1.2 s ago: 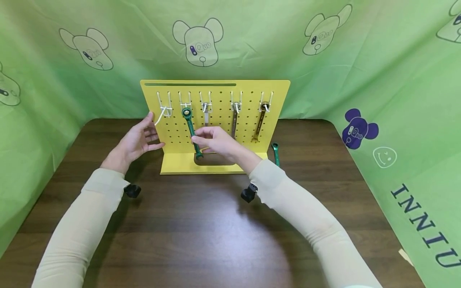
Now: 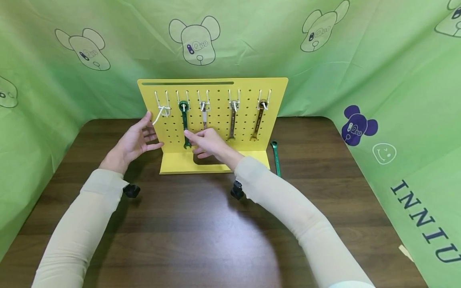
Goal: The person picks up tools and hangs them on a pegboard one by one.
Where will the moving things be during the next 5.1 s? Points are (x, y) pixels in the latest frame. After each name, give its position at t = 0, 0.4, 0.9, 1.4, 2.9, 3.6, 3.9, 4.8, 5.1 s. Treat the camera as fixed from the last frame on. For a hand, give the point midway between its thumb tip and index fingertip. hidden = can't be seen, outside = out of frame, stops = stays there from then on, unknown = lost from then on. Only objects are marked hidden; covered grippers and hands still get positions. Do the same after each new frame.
larger green combination wrench: (277, 163) (277, 163) (277, 163) (277, 163) (277, 163) (285, 163) (288, 165) (292, 163) (292, 164)
right hand: (199, 135) (201, 139) (211, 140) (263, 134) (289, 154) (292, 156) (294, 156) (297, 158) (299, 157)

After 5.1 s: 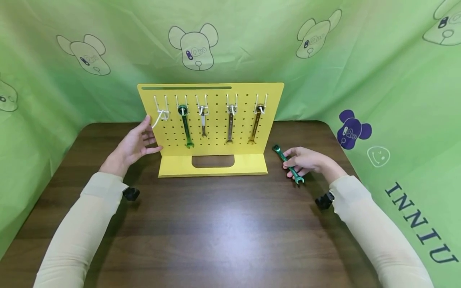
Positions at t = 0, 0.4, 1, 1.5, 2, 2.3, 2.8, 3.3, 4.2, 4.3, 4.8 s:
larger green combination wrench: (288, 166) (290, 168) (285, 164) (255, 160) (211, 160) (189, 161) (177, 150) (179, 147) (172, 141) (172, 139) (171, 135)
right hand: (296, 159) (298, 162) (292, 163) (264, 161) (221, 161) (200, 162) (188, 152) (194, 152) (185, 148) (185, 146) (183, 143)

